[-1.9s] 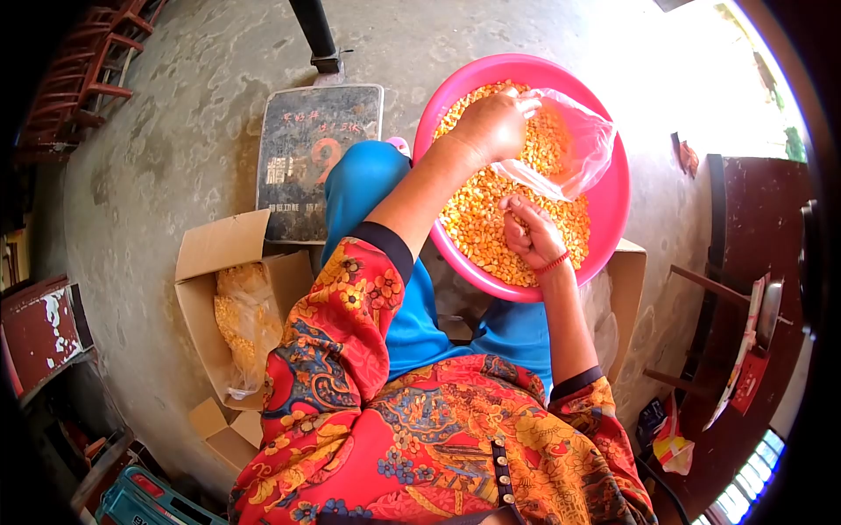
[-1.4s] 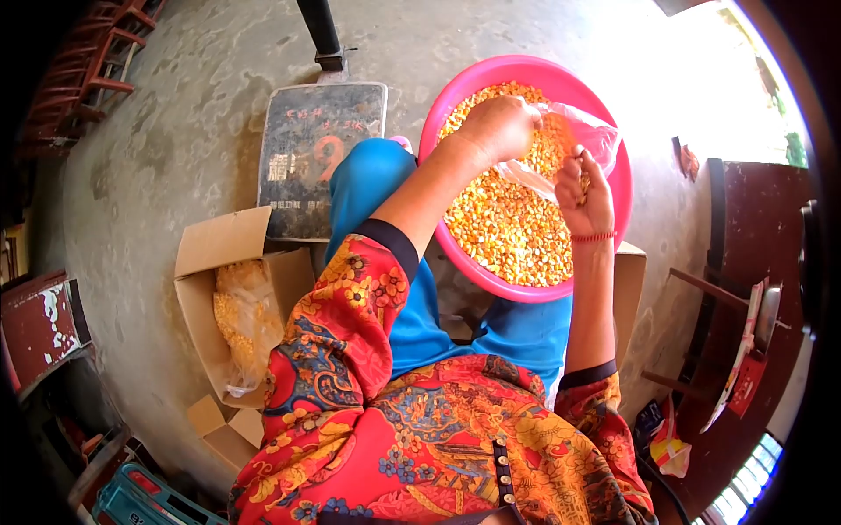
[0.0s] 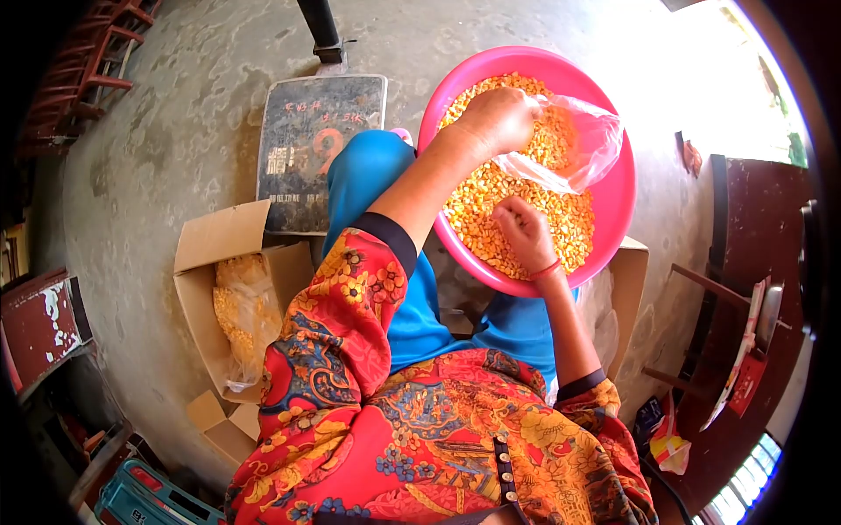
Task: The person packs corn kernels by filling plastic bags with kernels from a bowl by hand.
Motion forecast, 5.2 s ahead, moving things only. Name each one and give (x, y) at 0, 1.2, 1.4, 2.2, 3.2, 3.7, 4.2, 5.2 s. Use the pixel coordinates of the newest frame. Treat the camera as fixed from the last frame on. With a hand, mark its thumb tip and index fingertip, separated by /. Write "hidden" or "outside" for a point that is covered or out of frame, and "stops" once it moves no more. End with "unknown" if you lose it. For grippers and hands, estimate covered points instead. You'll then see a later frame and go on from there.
right hand: (498, 212)/(499, 214) (575, 152)/(566, 140) (505, 204)/(497, 193) (496, 222)/(500, 227) (539, 199)/(529, 203) (595, 121)/(582, 108) (508, 210)/(503, 198) (535, 202)/(524, 206)

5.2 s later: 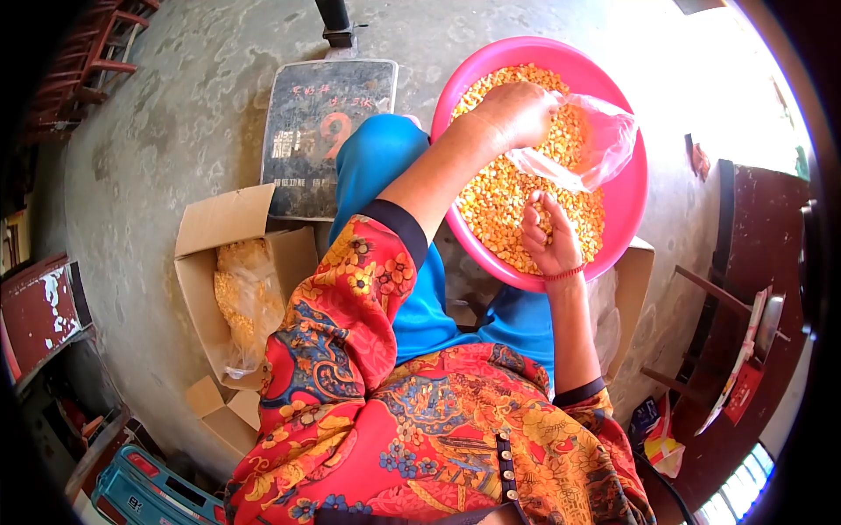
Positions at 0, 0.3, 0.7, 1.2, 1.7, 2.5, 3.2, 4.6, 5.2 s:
right hand: (548, 196)/(537, 200) (572, 181)/(562, 189) (615, 121)/(601, 103) (496, 196)/(489, 181) (518, 209)/(520, 214) (622, 157)/(613, 155) (536, 206)/(531, 194) (597, 166)/(588, 174) (568, 167)/(552, 172)

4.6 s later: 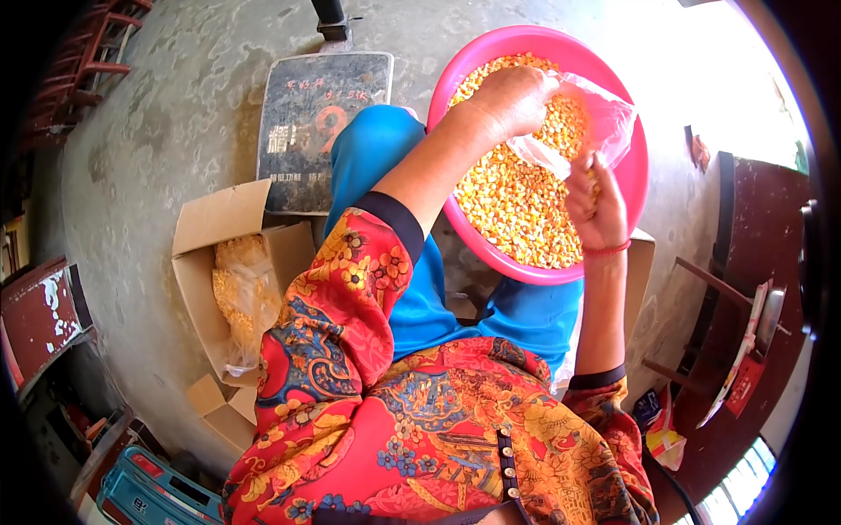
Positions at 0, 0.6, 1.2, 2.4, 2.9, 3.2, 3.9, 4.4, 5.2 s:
left hand: (542, 100)/(554, 93) (541, 101)/(554, 92) (542, 101)/(554, 93) (542, 99)/(552, 92) (542, 100)/(554, 90) (543, 102)/(553, 91) (544, 101)/(555, 93) (543, 102)/(554, 92) (549, 87)/(566, 71)
right hand: (598, 156)/(588, 163) (568, 157)/(552, 162) (509, 215)/(514, 214) (626, 109)/(610, 92) (509, 195)/(502, 179) (504, 214)/(508, 211) (544, 193)/(534, 204) (615, 115)/(602, 102) (646, 139)/(636, 128)

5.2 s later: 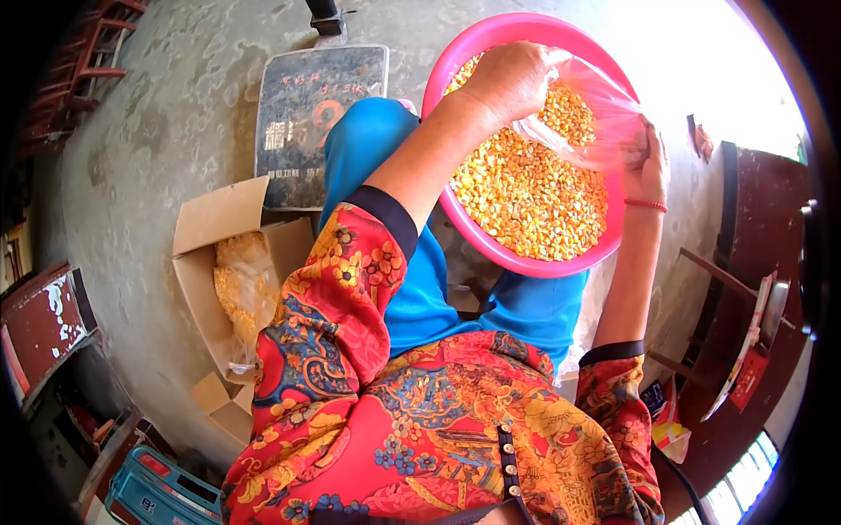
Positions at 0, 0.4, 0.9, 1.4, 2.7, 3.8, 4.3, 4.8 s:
left hand: (547, 75)/(564, 58) (549, 62)/(560, 47) (544, 66)/(554, 48) (549, 68)/(561, 55) (548, 73)/(559, 60) (555, 76)/(557, 65) (553, 74)/(554, 73) (555, 72)/(553, 72)
right hand: (649, 128)/(638, 117) (666, 118)/(657, 105) (557, 180)/(554, 161) (637, 155)/(652, 130) (551, 179)/(534, 184) (578, 154)/(562, 155) (499, 189)/(503, 186) (533, 170)/(520, 180)

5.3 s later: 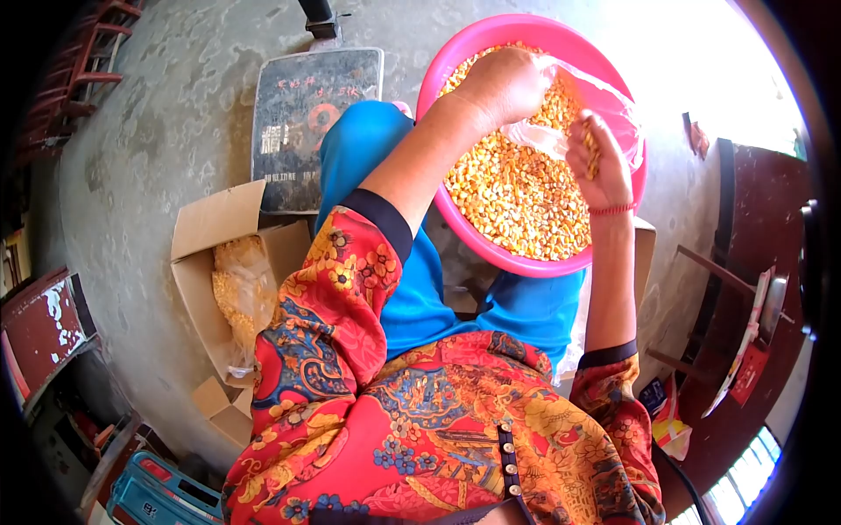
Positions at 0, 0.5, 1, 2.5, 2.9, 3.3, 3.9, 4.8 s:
clear plastic bag of corn kernels: (570, 108) (570, 101) (573, 113) (568, 113) (566, 113) (559, 103) (555, 117) (542, 119)
left hand: (555, 81)/(551, 66) (551, 78)/(552, 68) (549, 78)/(552, 69) (545, 78)/(551, 60) (521, 52)/(534, 43) (533, 35)/(536, 26) (576, 99)/(587, 41) (579, 102)/(591, 92)
right hand: (593, 118)/(579, 115) (571, 128)/(553, 127) (488, 195)/(492, 186) (625, 134)/(635, 118) (666, 154)/(664, 150) (702, 148)/(691, 122) (608, 128)/(604, 107) (641, 129)/(632, 103)

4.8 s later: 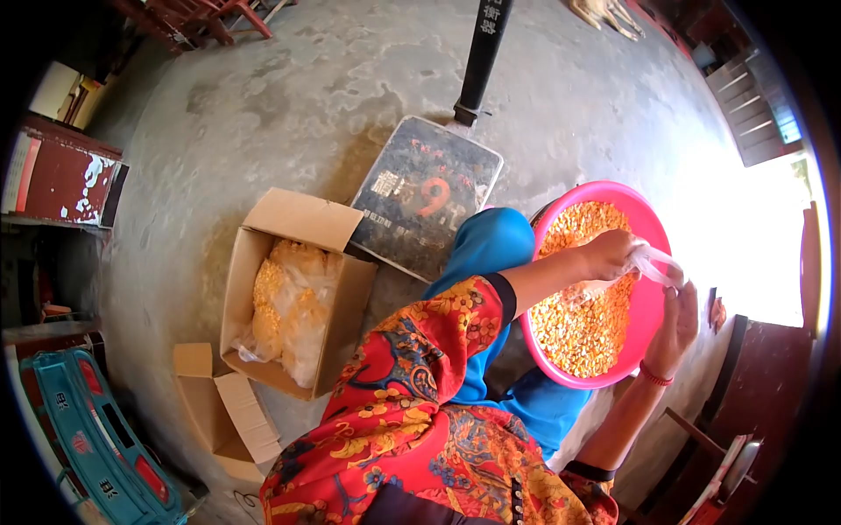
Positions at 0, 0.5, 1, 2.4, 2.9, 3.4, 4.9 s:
clear plastic bag of corn kernels: (618, 269) (498, 150) (403, 186) hidden hidden (433, 204) (645, 190)
left hand: (639, 264)/(648, 259) (516, 88)/(531, 110) (420, 152)/(428, 159) (590, 276)/(593, 271) (590, 282)/(592, 273) (602, 280)/(603, 277) (595, 42)/(605, 60)
right hand: (672, 290)/(671, 273) (638, 346)/(638, 336) (623, 342)/(620, 337) (591, 343)/(592, 336) (592, 343)/(593, 340) (594, 340)/(593, 334) (599, 342)/(599, 337)

